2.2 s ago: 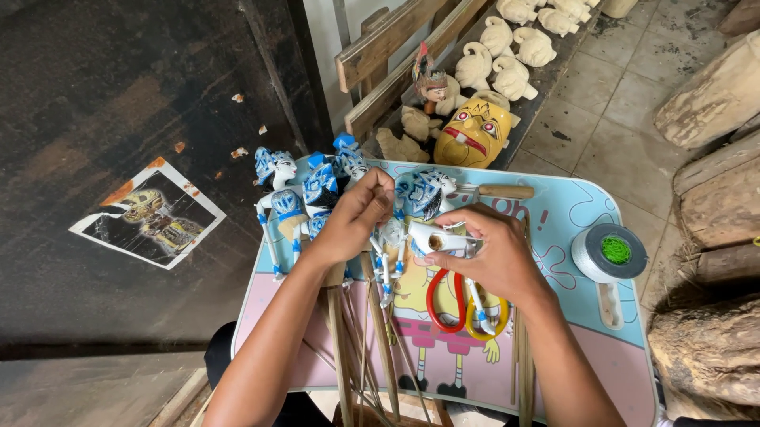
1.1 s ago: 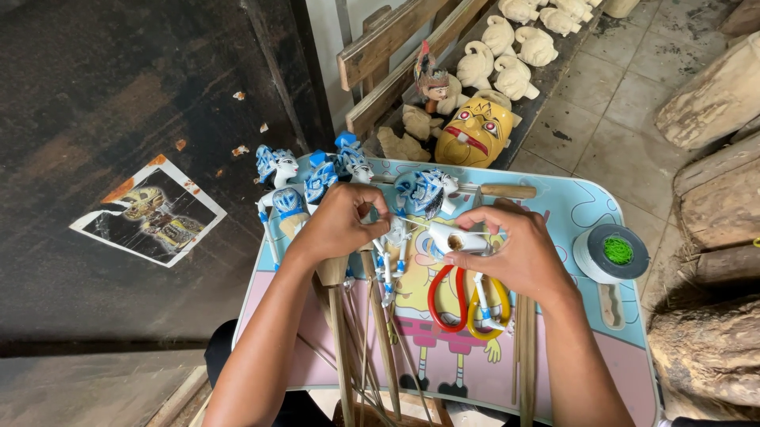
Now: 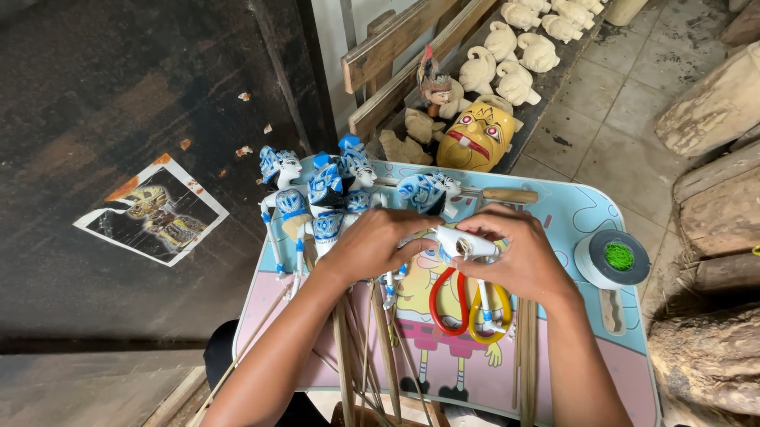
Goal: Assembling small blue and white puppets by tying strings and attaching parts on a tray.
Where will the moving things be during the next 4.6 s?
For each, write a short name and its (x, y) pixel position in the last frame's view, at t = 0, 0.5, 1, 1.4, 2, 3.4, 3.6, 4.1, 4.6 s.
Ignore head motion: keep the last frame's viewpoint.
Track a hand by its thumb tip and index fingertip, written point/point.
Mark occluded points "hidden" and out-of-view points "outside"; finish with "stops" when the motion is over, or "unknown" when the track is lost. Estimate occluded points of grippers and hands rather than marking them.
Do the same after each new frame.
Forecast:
white and blue puppet torso: (465, 246) (465, 242) (475, 236) (465, 237) (463, 234) (450, 232) (454, 235) (457, 234) (454, 240)
thin white string: (431, 230) hidden hidden hidden hidden hidden (440, 211) (434, 192) (437, 229)
left hand: (433, 239)/(444, 222) (405, 228)/(419, 232) (415, 218)/(417, 203) (382, 179)/(408, 175) (387, 185)/(417, 181) (421, 212)/(430, 196) (413, 203)/(425, 196) (381, 173)/(391, 175) (430, 228)/(434, 233)
right hand: (458, 267)/(456, 228) (459, 261)/(453, 225) (465, 255)/(452, 212) (458, 255)/(438, 217) (464, 250)/(441, 210) (443, 228)/(444, 222) (466, 212)/(465, 210) (485, 204)/(483, 206) (436, 237)/(436, 225)

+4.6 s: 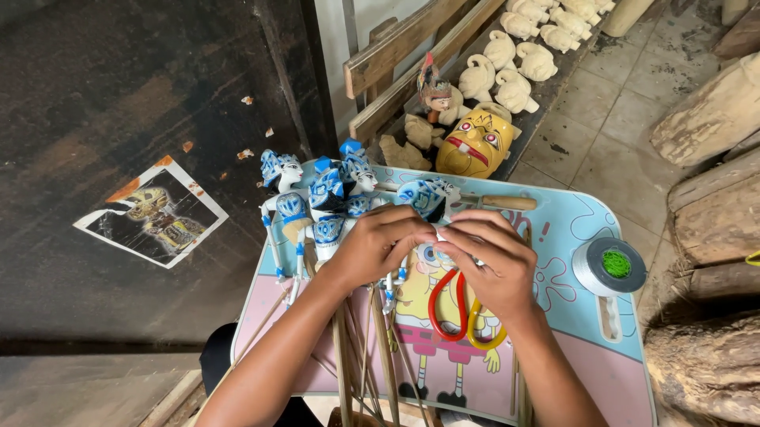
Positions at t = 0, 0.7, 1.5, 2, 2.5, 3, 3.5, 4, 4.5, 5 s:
white and blue jointed puppet arm: (403, 270) (403, 270) (403, 270) (408, 222) (423, 222) (426, 219) (404, 222) (405, 222) (406, 233) (412, 238)
left hand: (432, 233)/(435, 238) (404, 200)/(408, 196) (413, 239)/(395, 221) (407, 229)/(404, 209) (424, 230)/(419, 211) (438, 236)/(443, 215) (436, 225)/(440, 221) (437, 226)/(439, 219) (440, 234)/(443, 211) (442, 229)/(447, 226)
right hand: (437, 242)/(437, 230) (457, 228)/(452, 226) (453, 230)/(451, 229) (452, 230)/(450, 231) (457, 227)/(456, 228) (462, 226)/(459, 228) (455, 229)/(452, 231) (455, 232)/(454, 236) (457, 235)/(457, 240) (455, 237)/(450, 234)

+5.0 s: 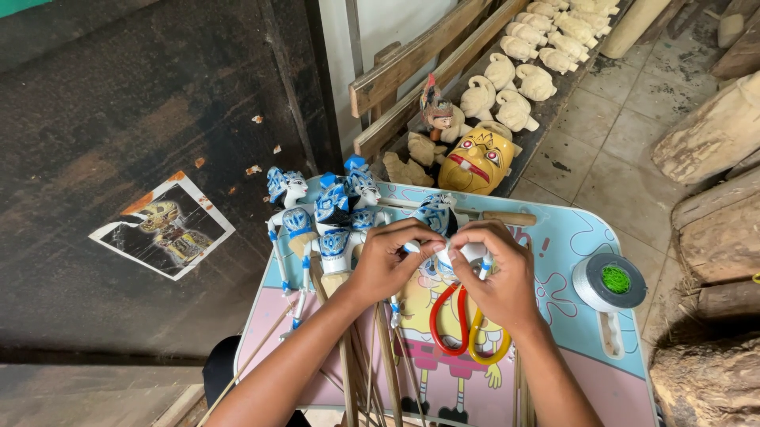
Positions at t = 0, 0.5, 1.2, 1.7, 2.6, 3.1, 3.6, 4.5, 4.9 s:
white and blue jointed puppet arm: (412, 247) (416, 239) (428, 252) (430, 254) (400, 249) (397, 246) (397, 245) (418, 246) (426, 264)
left hand: (442, 243)/(447, 240) (439, 244)/(443, 242) (441, 251)/(445, 242) (442, 257)/(445, 245) (441, 249)/(443, 239) (439, 243)/(441, 239) (438, 238)/(439, 240) (433, 242)/(426, 236) (440, 261)/(442, 238)

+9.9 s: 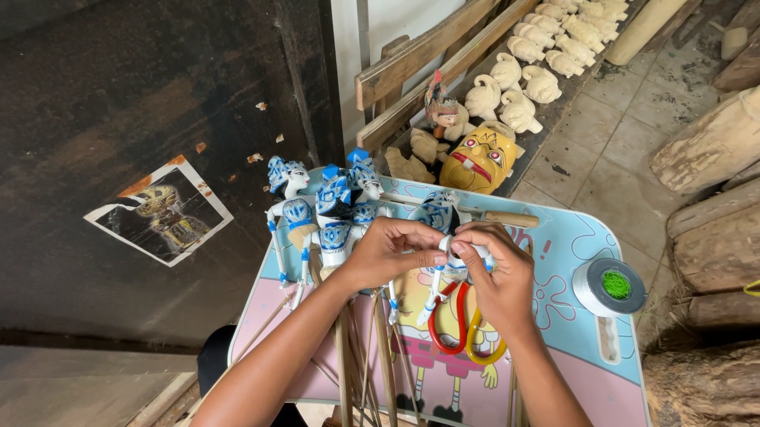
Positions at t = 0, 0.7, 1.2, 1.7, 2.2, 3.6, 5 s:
left hand: (446, 262)/(453, 241) (445, 261)/(452, 240) (445, 262)/(452, 239) (447, 267)/(453, 243) (446, 267)/(452, 246) (443, 252)/(449, 233) (423, 244)/(422, 251)
right hand: (460, 241)/(455, 243) (458, 243)/(454, 244) (457, 245)/(454, 245) (453, 250)/(456, 240) (451, 257)/(456, 240) (452, 256)/(451, 239) (440, 256)/(437, 246)

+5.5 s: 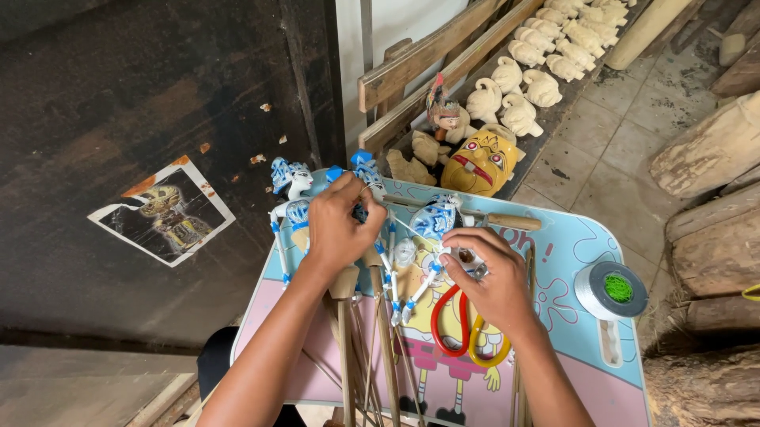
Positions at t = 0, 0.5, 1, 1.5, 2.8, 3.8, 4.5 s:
white and blue puppet torso: (467, 261) (465, 261) (466, 261) (461, 260) (463, 268) (467, 273) (475, 274)
white and blue jointed puppet arm: (425, 282) (424, 283) (424, 284) (423, 271) (422, 276) (438, 270) hidden
thin white string: (410, 228) (433, 245) (429, 242) (424, 242) (445, 232) (452, 241) (438, 262)
left hand: (370, 202)/(366, 212) (429, 253)/(441, 242) (420, 243)/(416, 246) (406, 232)/(402, 237) (435, 229)/(435, 217) (452, 249)/(454, 265) (447, 264)/(438, 279)
right hand: (446, 256)/(442, 247) (442, 257)/(440, 246) (444, 257)/(439, 247) (443, 259)/(445, 244) (459, 245)/(454, 242) (452, 251)/(454, 245) (442, 269)/(437, 264)

